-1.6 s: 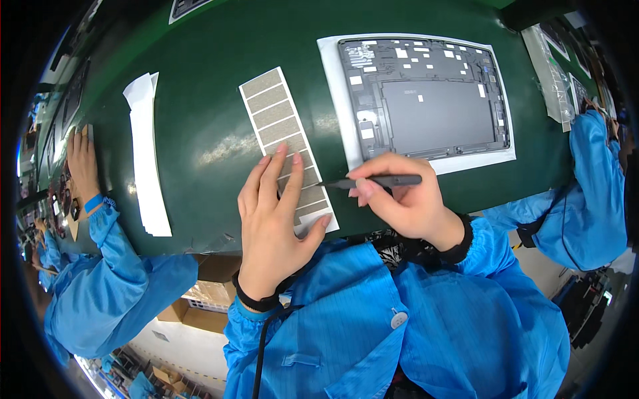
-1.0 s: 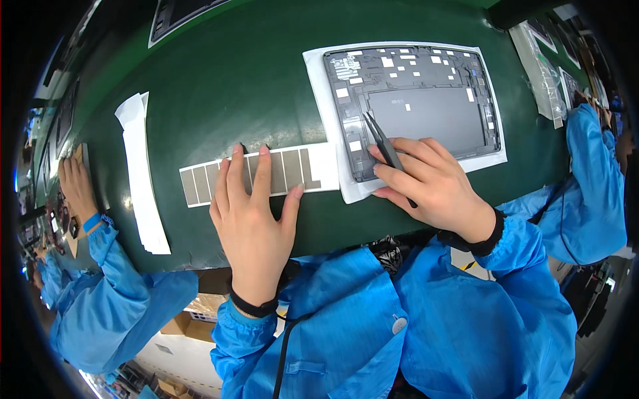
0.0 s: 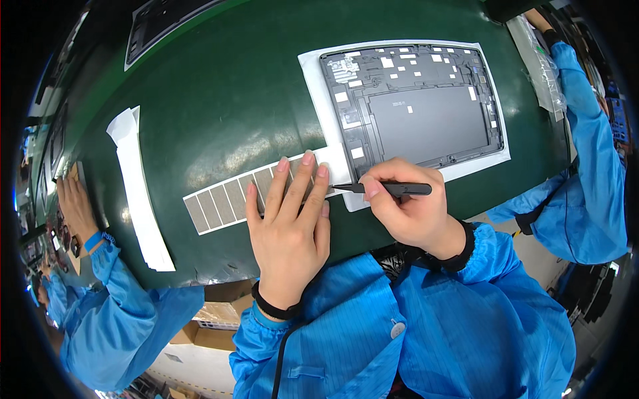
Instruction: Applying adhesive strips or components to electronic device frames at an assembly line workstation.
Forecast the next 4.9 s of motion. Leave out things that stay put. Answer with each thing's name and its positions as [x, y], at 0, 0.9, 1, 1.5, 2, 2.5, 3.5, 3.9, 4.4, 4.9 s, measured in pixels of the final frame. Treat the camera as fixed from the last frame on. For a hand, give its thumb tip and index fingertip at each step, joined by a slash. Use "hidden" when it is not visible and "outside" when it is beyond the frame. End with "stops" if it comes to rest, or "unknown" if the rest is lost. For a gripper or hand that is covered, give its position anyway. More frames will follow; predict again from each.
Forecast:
black tweezers: [381, 188] [440, 84] [433, 79] [392, 81] [391, 82] [393, 79] [427, 148] [409, 162] [422, 154] [454, 154]
gray tablet frame on white liner: [411, 107] [411, 107] [411, 107] [411, 107] [411, 107] [411, 107] [429, 110] [421, 118] [413, 113] [413, 113]
left hand: [315, 205]/[324, 167] [302, 193]/[302, 158] [303, 185]/[299, 150] [346, 146]/[332, 110] [346, 150]/[331, 113] [363, 137]/[341, 96] [334, 82]/[313, 99] [309, 94]/[284, 112] [356, 212]/[346, 167] [326, 194]/[309, 151]
right hand: [368, 183]/[366, 182] [436, 77]/[423, 74] [427, 73]/[415, 71] [383, 77]/[375, 80] [381, 78]/[374, 81] [381, 75]/[375, 81] [419, 186]/[422, 159] [412, 199]/[409, 176] [426, 185]/[420, 165] [453, 152]/[429, 140]

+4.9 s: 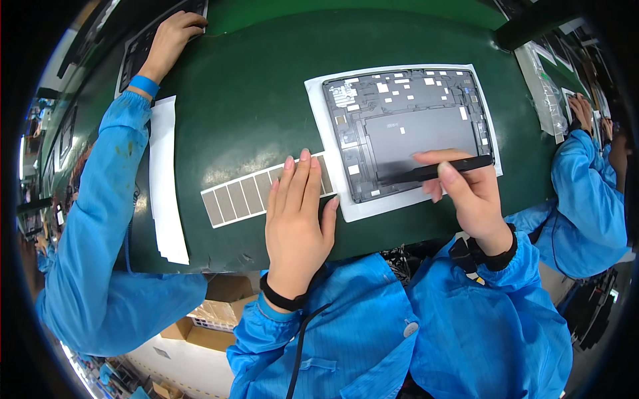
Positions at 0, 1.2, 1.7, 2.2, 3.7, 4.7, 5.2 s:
black tweezers: [437, 171] [361, 147] [400, 161] [393, 161] [358, 150] [466, 127] [504, 138]
right hand: [436, 168]/[415, 157] [347, 145]/[343, 146] [388, 153]/[377, 147] [380, 161]/[372, 157] [348, 153]/[344, 153] [464, 120]/[472, 97] [500, 132]/[506, 123]

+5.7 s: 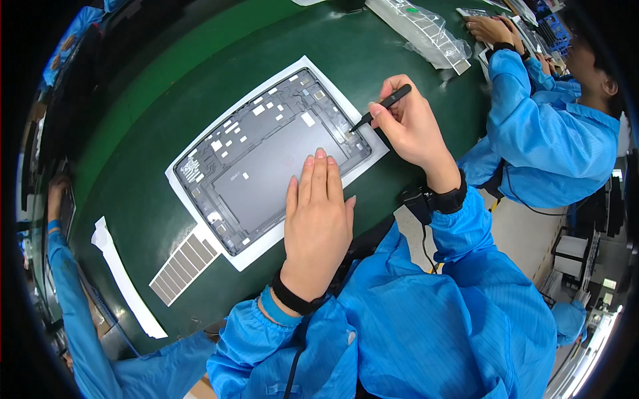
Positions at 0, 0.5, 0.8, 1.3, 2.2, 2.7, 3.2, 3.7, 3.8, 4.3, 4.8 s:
black tweezers: [381, 107] [380, 108] [382, 107] [397, 95] [373, 115] [367, 112] [372, 113] [381, 122] [392, 113] [369, 123] [424, 133]
gray tablet frame on white liner: [273, 162] [273, 162] [273, 162] [273, 162] [256, 138] [123, 90] [78, 183] stops
gray tablet frame on white liner: hidden hidden hidden outside outside outside outside [199, 22] [191, 52] [262, 172] [264, 170]
right hand: [371, 106]/[381, 97] [368, 109]/[378, 103] [369, 108]/[382, 105] [404, 88]/[386, 86] [367, 121]/[354, 110] [361, 120]/[351, 110] [363, 119]/[357, 110] [368, 120]/[360, 106] [377, 114]/[370, 94] [363, 149]/[354, 125] [460, 154]/[414, 107]

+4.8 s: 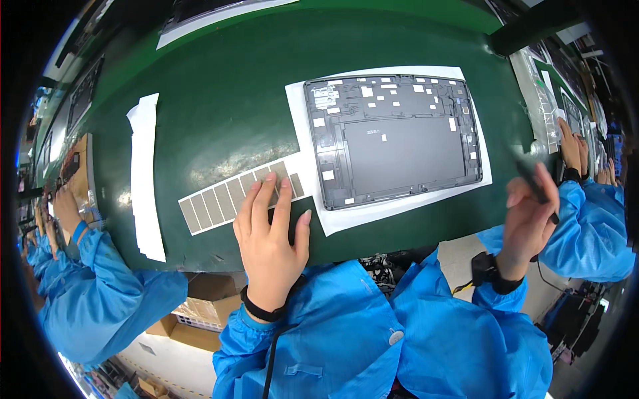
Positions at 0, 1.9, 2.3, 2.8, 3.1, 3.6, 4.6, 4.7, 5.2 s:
black tweezers: [535, 187] [378, 170] [377, 169] [377, 170] [377, 169] [410, 152] [349, 174] [348, 177] [367, 111]
left hand: [299, 217]/[288, 182] [304, 224]/[308, 195] [305, 223]/[308, 194] [334, 224]/[322, 184] [352, 217]/[330, 179] [343, 212]/[322, 179] [297, 218]/[284, 183] [298, 217]/[286, 183] [297, 164]/[290, 163]
right hand: [553, 213]/[535, 164] [378, 162]/[365, 156] [377, 161]/[364, 157] [376, 161]/[363, 158] [375, 163]/[362, 159] [433, 136]/[413, 143] [345, 172]/[339, 169] [345, 171]/[338, 167] [367, 102]/[360, 102]

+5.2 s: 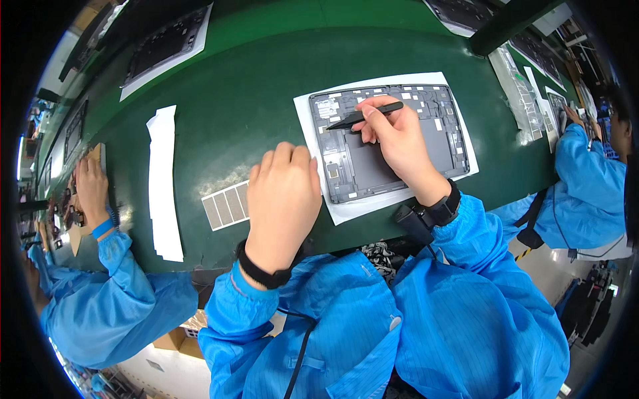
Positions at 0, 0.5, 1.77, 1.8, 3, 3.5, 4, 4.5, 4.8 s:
black tweezers: [365, 116] [362, 114] [394, 113] [393, 113] [351, 176] [485, 137] [484, 146] stops
left hand: [307, 163]/[301, 163] [329, 157]/[319, 149] [339, 162]/[322, 131] [339, 164]/[322, 132] [313, 224]/[309, 195] [350, 228]/[358, 204] [446, 207]/[451, 173] stops
right hand: [365, 107]/[359, 108] [361, 108]/[356, 108] [396, 101]/[389, 106] [395, 102]/[389, 107] [344, 174]/[339, 172] [488, 131]/[492, 118] [483, 141]/[486, 132] stops

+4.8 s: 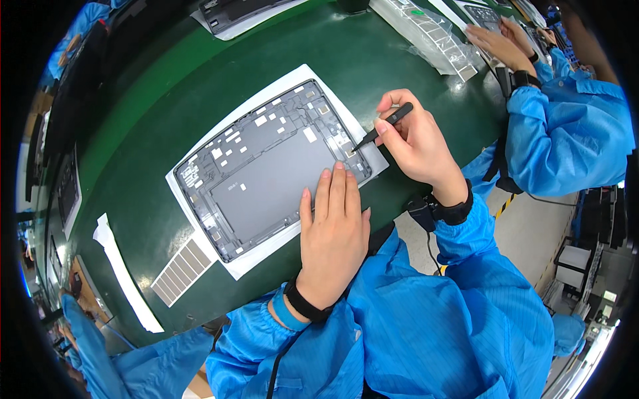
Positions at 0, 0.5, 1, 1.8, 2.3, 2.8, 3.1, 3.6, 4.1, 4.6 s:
black tweezers: [382, 127] [398, 113] [377, 123] [370, 131] [368, 127] [363, 130] [367, 128] [417, 114] [345, 110] [346, 112]
gray tablet frame on white liner: [272, 170] [272, 170] [269, 168] [113, 78] [108, 109] stops
gray tablet frame on white liner: [245, 10] [245, 10] [245, 10] [245, 10] [245, 10] [213, 21] [186, 27] [246, 183] [264, 172] [263, 173]
left hand: [363, 214]/[350, 174] [384, 190]/[368, 141] [203, 205]/[185, 210] [59, 137]/[60, 137] [159, 43]/[153, 53] [168, 64]/[166, 62] [125, 70]/[127, 70] [171, 231]/[160, 217] [297, 193]/[285, 157] [308, 200]/[299, 164]
right hand: [375, 124]/[380, 109] [400, 106]/[398, 97] [370, 145]/[365, 124] [363, 153]/[358, 135] [370, 148]/[362, 131] [370, 149]/[363, 133] [370, 144]/[364, 132] [433, 107]/[409, 106] [337, 103]/[336, 112] [339, 101]/[336, 105]

